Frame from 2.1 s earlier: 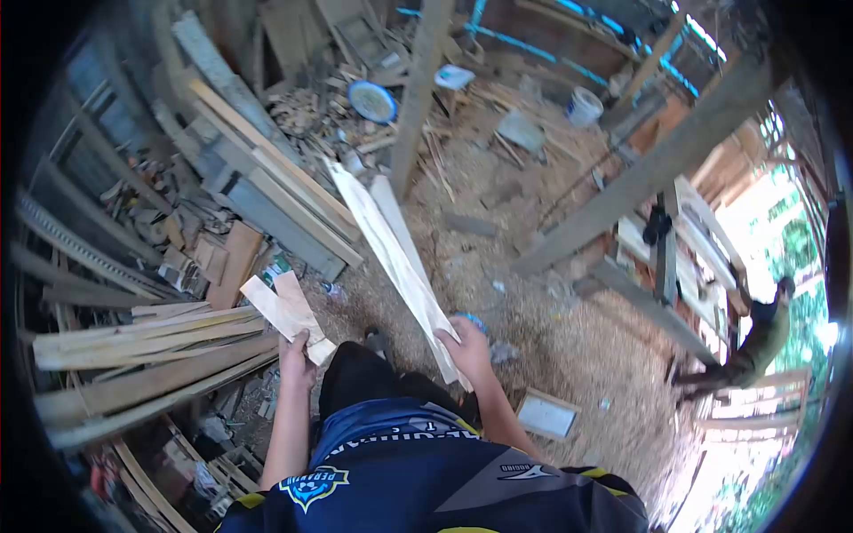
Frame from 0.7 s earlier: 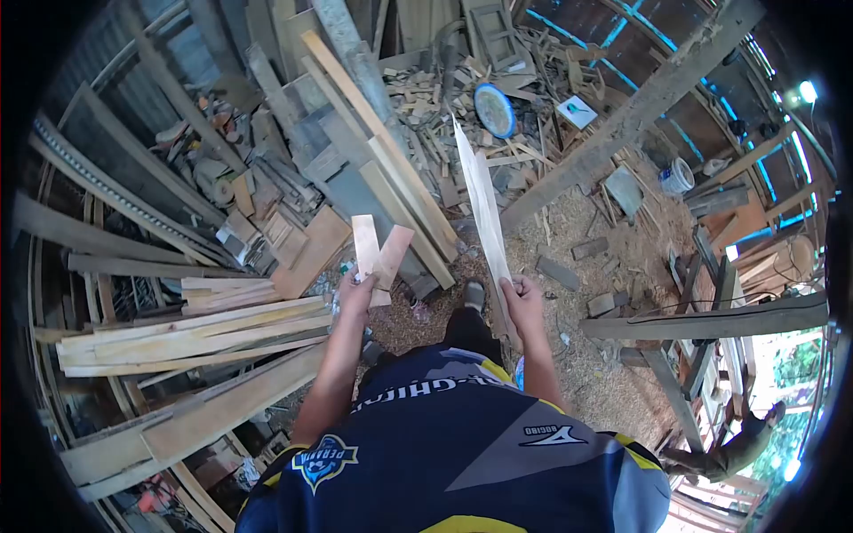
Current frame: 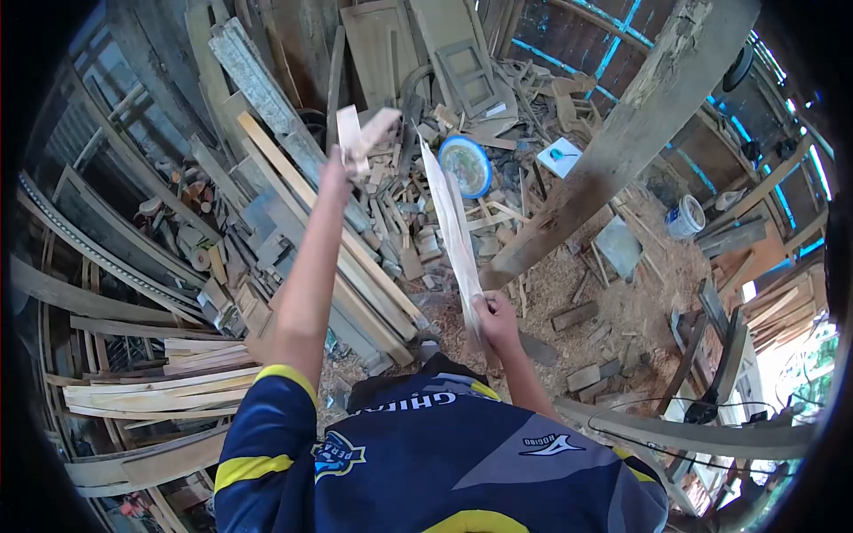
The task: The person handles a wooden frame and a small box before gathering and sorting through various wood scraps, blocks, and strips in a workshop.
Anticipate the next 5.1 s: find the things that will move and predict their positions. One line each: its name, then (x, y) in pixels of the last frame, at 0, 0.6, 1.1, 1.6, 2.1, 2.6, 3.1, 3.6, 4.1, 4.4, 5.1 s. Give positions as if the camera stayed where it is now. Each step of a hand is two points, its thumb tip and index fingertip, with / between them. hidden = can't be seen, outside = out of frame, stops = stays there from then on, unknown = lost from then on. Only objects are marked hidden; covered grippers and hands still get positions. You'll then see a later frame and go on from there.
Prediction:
long pale wood strips: (453, 233) (468, 221) (431, 206) (405, 146) (393, 167) stops
left hand: (340, 147)/(350, 156) (380, 269)/(370, 267) (413, 256)/(417, 257) (327, 287)/(332, 284) (299, 338)/(308, 336) (295, 302)/(306, 304) (346, 351)/(353, 356) (381, 388)/(386, 385) (449, 467)/(453, 463) (403, 489)/(414, 487) (489, 398)/(487, 402)
right hand: (475, 300)/(477, 299) (491, 282)/(492, 284) (464, 266)/(467, 263) (425, 182)/(429, 184) (433, 243)/(431, 245) (498, 317)/(495, 315) (504, 494)/(505, 487) (558, 450)/(557, 446) (563, 528)/(563, 523) (584, 519)/(584, 514) (540, 411)/(539, 409)

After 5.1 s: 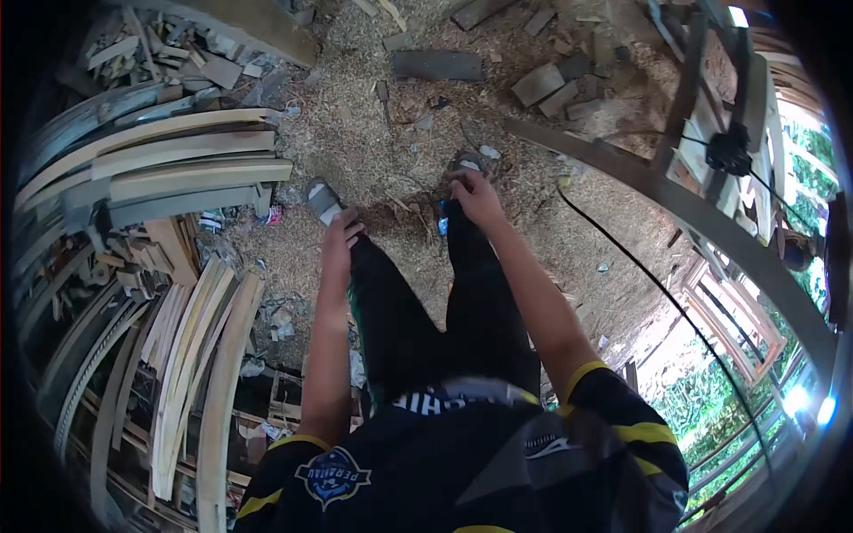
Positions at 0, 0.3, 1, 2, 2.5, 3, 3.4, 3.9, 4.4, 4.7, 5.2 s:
thin rod with wooden block end: (384, 99) (384, 99) (379, 112) (289, 185) (279, 179) (263, 188) (266, 205) (322, 254) (215, 233) hidden hidden
small brown wood scrap: hidden (345, 113) (345, 113) (344, 116) (349, 127) (268, 118) hidden hidden hidden hidden hidden
left hand: (332, 214)/(349, 210) (332, 175)/(349, 177) (333, 177)/(350, 175) (284, 209)/(292, 205) (280, 202)/(289, 195) (272, 201)/(275, 194) (275, 226)/(275, 213) (307, 332)/(303, 316) (353, 366)/(355, 364) (259, 364)/(267, 352) (173, 343)/(178, 332)
right hand: (455, 182)/(454, 176) (403, 152)/(406, 149) (371, 141)/(382, 140) (335, 128)/(338, 120) (341, 132)/(347, 119) (268, 129)/(272, 132) (264, 182)/(273, 176) (312, 262)/(313, 260) (194, 276)/(207, 266) unknown

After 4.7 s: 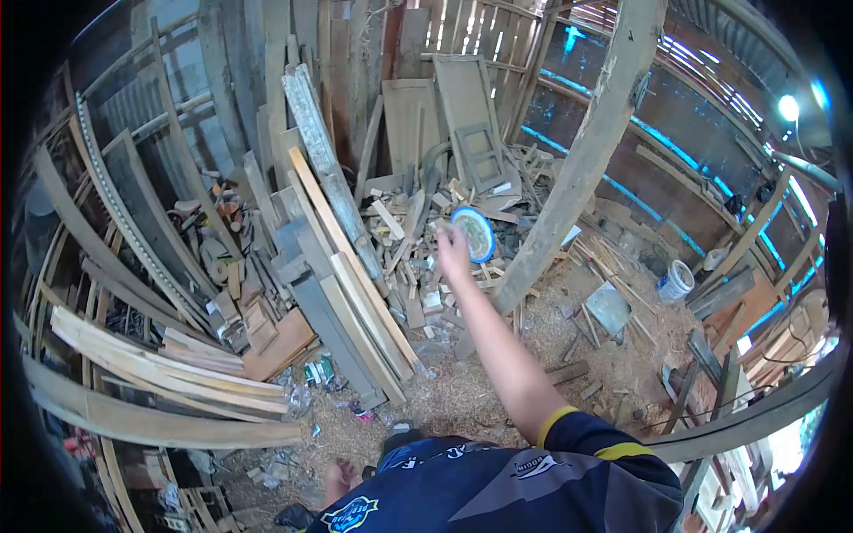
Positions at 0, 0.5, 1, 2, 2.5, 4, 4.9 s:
grey slotted board: (523, 400) (523, 400) (523, 400) (523, 400) (527, 403) (539, 365) (497, 400)
brown slotted board: (568, 372) (568, 372) (568, 372) (568, 372) (568, 372) (558, 366) (511, 400)
left hand: (333, 454)/(344, 455) (308, 376)/(317, 379) (420, 348)/(423, 354) (540, 365)/(534, 370) (521, 396)/(532, 384) (551, 357)/(543, 357) (508, 420)/(497, 403)
right hand: (441, 229)/(441, 228) (547, 387)/(546, 386) (559, 407)/(560, 405) (570, 408)/(572, 411) (545, 404)/(549, 408) (566, 374)/(560, 372) (523, 439)/(521, 418)

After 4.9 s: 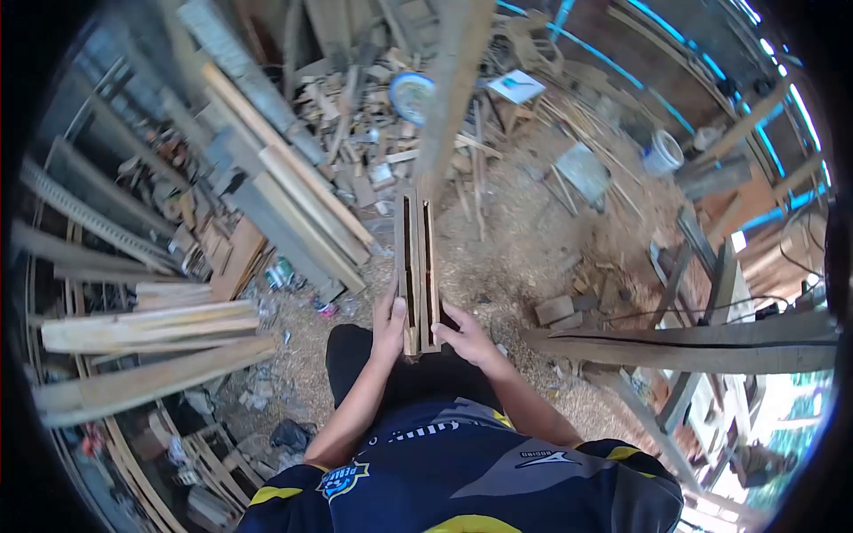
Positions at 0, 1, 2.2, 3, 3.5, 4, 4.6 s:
grey slotted board: (408, 273) (158, 349) (118, 293) (105, 307) (107, 283) (147, 250) (168, 248)
brown slotted board: (428, 273) (142, 354) (103, 304) (96, 299) (103, 272) (145, 240) (167, 241)
left hand: (404, 300)/(395, 277) (133, 357)/(148, 341) (111, 297)/(115, 298) (102, 312)/(100, 304) (114, 295)/(111, 285) (149, 258)/(156, 261) (172, 253)/(174, 259)
right hand: (434, 327)/(432, 297) (162, 361)/(165, 341) (128, 309)/(120, 276) (111, 313)/(112, 290) (110, 296)/(114, 283) (147, 248)/(153, 244) (173, 246)/(178, 242)

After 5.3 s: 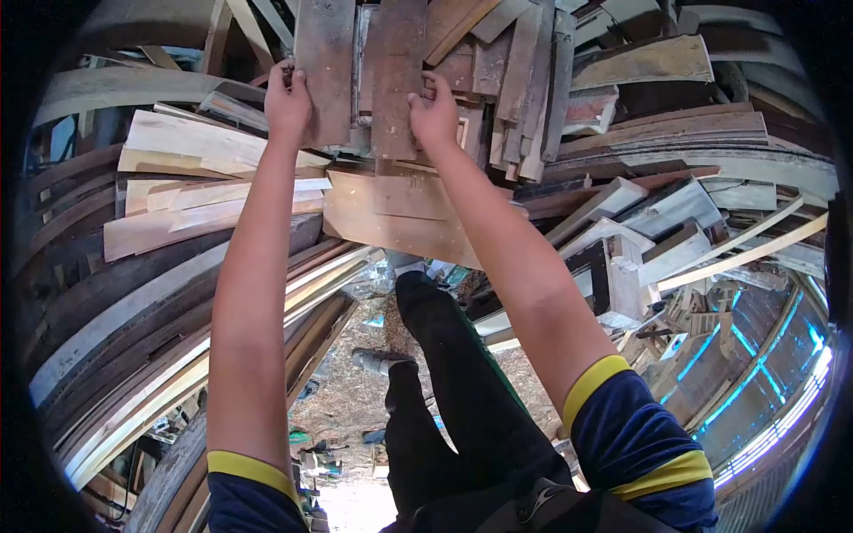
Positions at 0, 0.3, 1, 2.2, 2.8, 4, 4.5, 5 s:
grey slotted board: (324, 69) (324, 72) (342, 68) hidden hidden hidden hidden hidden
left hand: (301, 68)/(295, 63) (335, 79)/(293, 60) (328, 168)/(292, 153) outside outside (597, 478)/(594, 471) (570, 446)/(567, 444) (547, 435)/(546, 432)
right hand: (406, 97)/(423, 76) (378, 100)/(400, 64) (417, 182)/(441, 148) outside outside (559, 484)/(558, 481) (531, 444)/(526, 443) (509, 436)/(504, 441)

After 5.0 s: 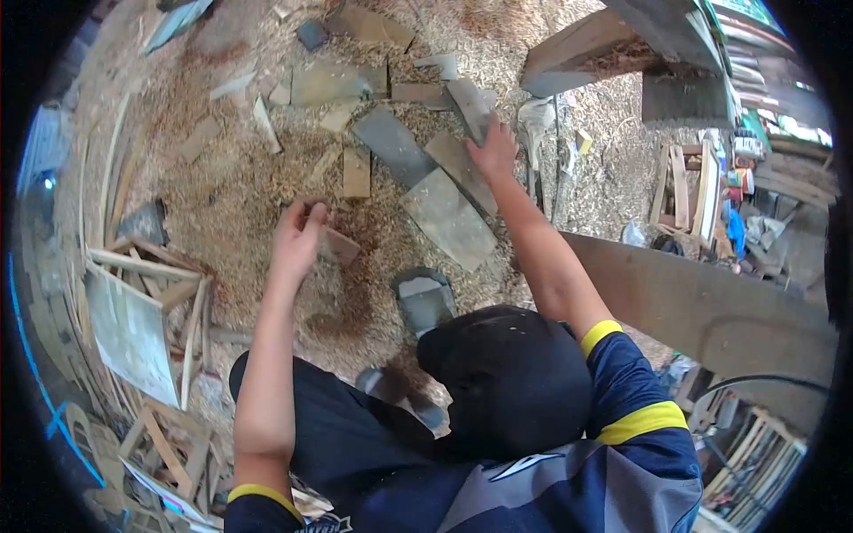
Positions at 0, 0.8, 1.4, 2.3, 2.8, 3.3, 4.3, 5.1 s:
small grey wood block: (472, 111) (480, 164) (482, 186) (460, 191) (382, 216) (353, 242) (323, 232) (304, 245)
short brown wood board: (460, 168) (460, 168) (456, 184) (435, 183) (357, 214) (341, 243) (323, 248) (308, 263)
wide pale wood board: (448, 220) (448, 220) (425, 223) (358, 214) (342, 231) (327, 234) (315, 247) (303, 270)
long dark grey plank: (397, 149) (397, 149) (397, 149) (397, 149) (397, 149) (397, 149) (395, 179) (316, 203)
left hand: (326, 206)/(328, 200) (425, 234)/(424, 233) (425, 226)/(411, 215) (333, 204)/(334, 197) (338, 221)/(332, 212) (333, 233)/(324, 218) (294, 225)/(300, 220) (272, 242)/(283, 233)
right hand: (472, 135)/(495, 117) (472, 195)/(503, 171) (468, 223)/(495, 204) (458, 203)/(463, 194) (387, 225)/(397, 211) (370, 248)/(369, 226) (404, 232)/(424, 197) (370, 243)/(368, 219)

